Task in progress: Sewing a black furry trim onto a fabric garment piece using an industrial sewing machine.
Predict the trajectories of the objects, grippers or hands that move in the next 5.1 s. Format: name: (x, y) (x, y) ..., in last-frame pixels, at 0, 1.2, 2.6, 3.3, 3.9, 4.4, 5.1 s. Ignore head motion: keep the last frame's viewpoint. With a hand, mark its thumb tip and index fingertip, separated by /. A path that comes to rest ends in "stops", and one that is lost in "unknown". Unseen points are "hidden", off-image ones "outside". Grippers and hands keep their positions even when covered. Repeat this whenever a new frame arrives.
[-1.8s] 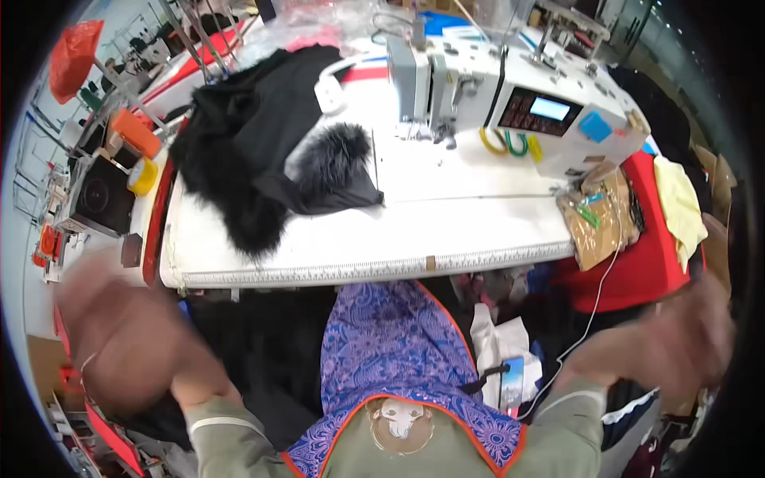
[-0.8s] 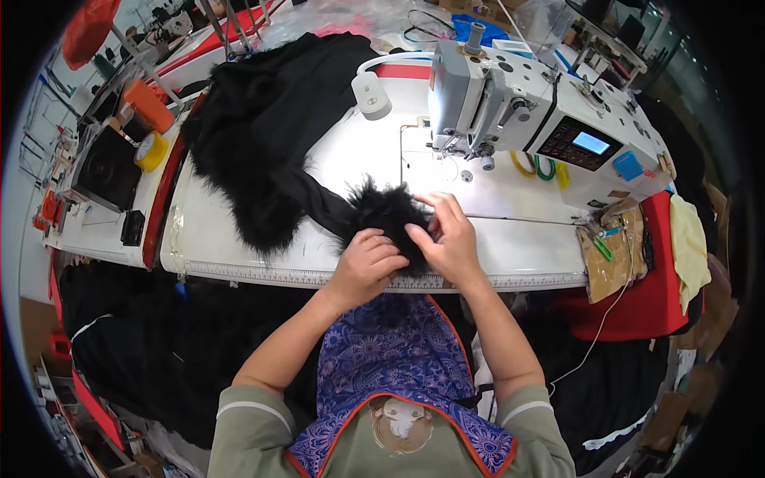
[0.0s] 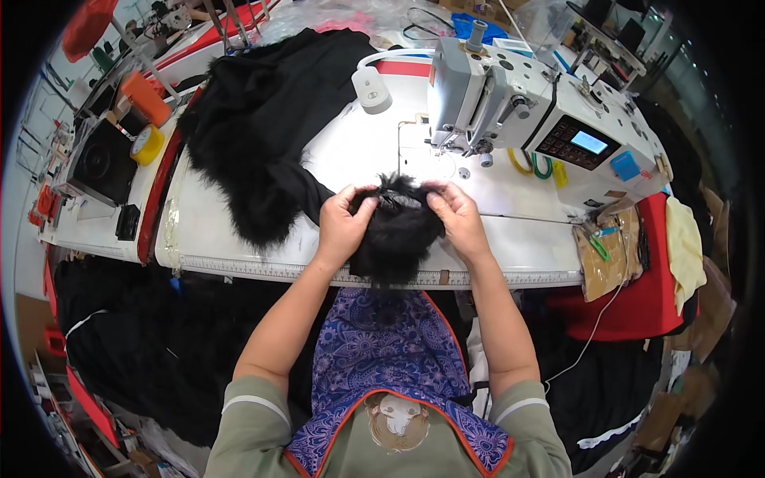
left hand: (374, 199)/(372, 190) (414, 245)/(413, 223) (372, 264)/(381, 250) (388, 276)/(394, 269) (394, 270)/(375, 238) (395, 199)/(386, 179) (405, 201)/(417, 188)
right hand: (425, 196)/(417, 191) (459, 255)/(461, 226) (419, 272)/(411, 257) (413, 279)/(409, 272) (430, 259)/(428, 249) (410, 287)/(405, 274) (423, 272)/(417, 265)

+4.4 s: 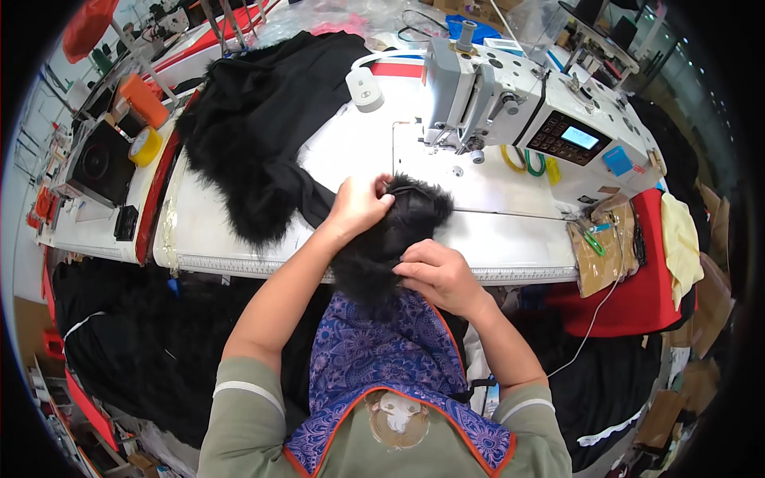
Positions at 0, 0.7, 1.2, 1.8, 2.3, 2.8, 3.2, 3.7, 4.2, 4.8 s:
black garment with fur trim: (270, 143) (259, 142) (283, 116) (277, 96) (268, 143) (266, 136) (265, 130) (265, 132) (259, 135) (258, 136)
left hand: (391, 198)/(383, 178) (400, 198)/(412, 185) (276, 117)/(297, 96) (248, 63)/(264, 36) (341, 241)/(343, 223) (342, 206)/(351, 189) (357, 232)/(361, 203) (322, 213)/(327, 194) (389, 194)/(386, 154) (375, 173)/(378, 187)
right hand: (406, 284)/(401, 271) (419, 269)/(413, 261) (405, 266)/(403, 256) (381, 259)/(382, 249) (379, 249)/(380, 241) (384, 216)/(382, 208) (396, 232)/(398, 220) (482, 171)/(445, 152) (436, 159)/(412, 156) (430, 176)/(414, 171)

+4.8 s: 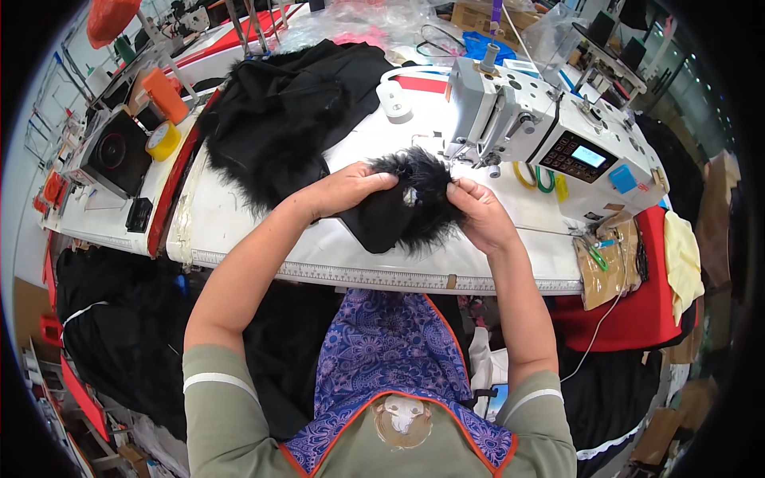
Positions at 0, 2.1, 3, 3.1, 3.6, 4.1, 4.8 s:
left hand: (396, 182)/(397, 196) (404, 214)/(403, 214) (402, 198)/(410, 201) (402, 197)/(409, 200) (398, 219)/(405, 212) (405, 226)/(405, 220) (406, 202)/(411, 198)
right hand: (447, 188)/(432, 182) (422, 251)/(422, 236) (429, 249)/(429, 237) (431, 250)/(430, 238) (434, 257)/(438, 247) (426, 261)/(430, 251) (441, 256)/(442, 243)

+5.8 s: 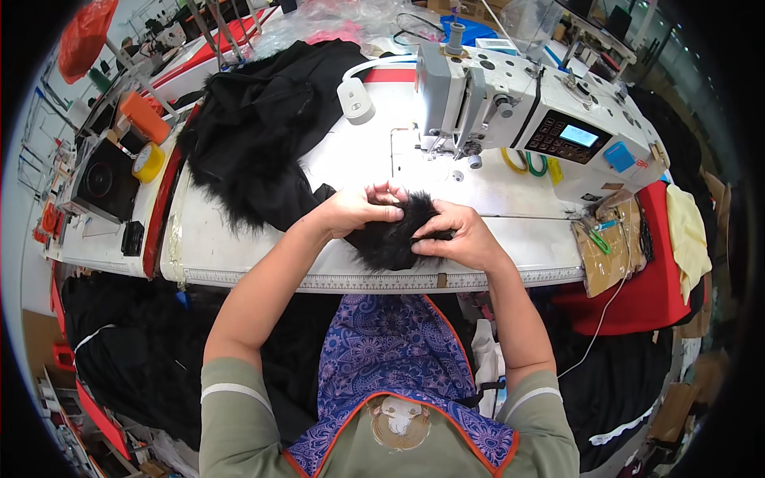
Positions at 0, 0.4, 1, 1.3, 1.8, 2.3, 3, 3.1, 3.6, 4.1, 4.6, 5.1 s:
left hand: (401, 217)/(405, 201) (405, 213)/(405, 200) (399, 234)/(409, 206) (395, 231)/(406, 203) (403, 230)/(416, 201) (397, 239)/(415, 219) (395, 248)/(410, 228) (393, 248)/(407, 229) (395, 250)/(403, 235) (401, 234)/(403, 225) (401, 237)/(406, 224) (407, 245)/(414, 230)
right hand: (417, 253)/(417, 238) (418, 238)/(421, 226) (416, 236)/(425, 226) (415, 230)/(426, 222) (423, 228)/(434, 223) (421, 248)/(430, 236) (420, 249)/(423, 236) (420, 249)/(423, 236) (417, 254)/(431, 238) (412, 244)/(415, 230) (413, 242)/(418, 228) (424, 247)/(424, 232)

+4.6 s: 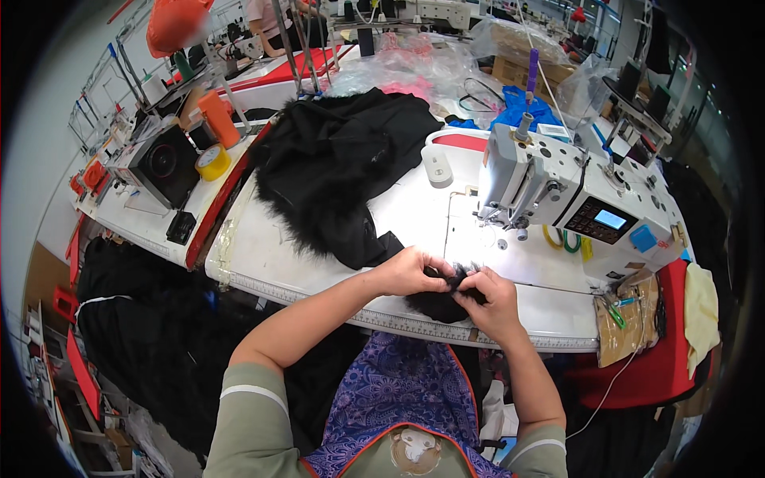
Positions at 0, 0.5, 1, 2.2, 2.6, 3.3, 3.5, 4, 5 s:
black garment with fur trim: (335, 177) (336, 178) (333, 179) (341, 188) (352, 174) (346, 174) (342, 176) (351, 171) (349, 176)
left hand: (444, 290)/(451, 279) (449, 298)/(458, 285) (441, 309)/(461, 289) (389, 262)/(392, 233) (413, 214)/(422, 205) (458, 241)/(461, 227) (464, 230)/(468, 219) (428, 215)/(436, 210) (459, 240)/(462, 228)
right hand: (455, 296)/(462, 284) (463, 302)/(466, 288) (460, 309)/(462, 297) (471, 304)/(459, 293) (450, 291)/(439, 279) (477, 276)/(472, 261) (488, 266)/(483, 250) (485, 269)/(476, 255) (471, 273)/(479, 246)

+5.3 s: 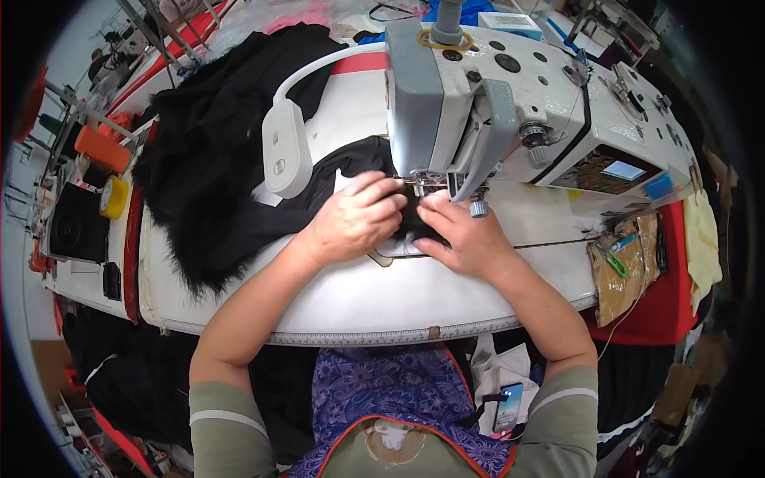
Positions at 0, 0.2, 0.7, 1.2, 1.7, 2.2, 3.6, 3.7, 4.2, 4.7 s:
black garment with fur trim: (225, 165) (222, 162) (225, 162) (226, 162) (237, 138) (235, 157) (229, 165) (230, 163) (225, 160) (232, 162)
left hand: (391, 226)/(391, 214) (392, 221)/(384, 211) (364, 190)/(368, 160) (378, 233)/(396, 209) (392, 126)/(405, 103) (387, 229)/(392, 210) (399, 194)/(380, 185) (399, 200)/(383, 189) (384, 200)/(370, 178) (394, 226)/(396, 195)
right hand: (423, 245)/(424, 212) (423, 251)/(420, 223) (429, 238)/(420, 219) (424, 238)/(419, 226) (426, 244)/(415, 235) (423, 242)/(414, 220) (433, 240)/(416, 222) (432, 241)/(415, 223) (430, 239)/(411, 220) (432, 235)/(412, 217)

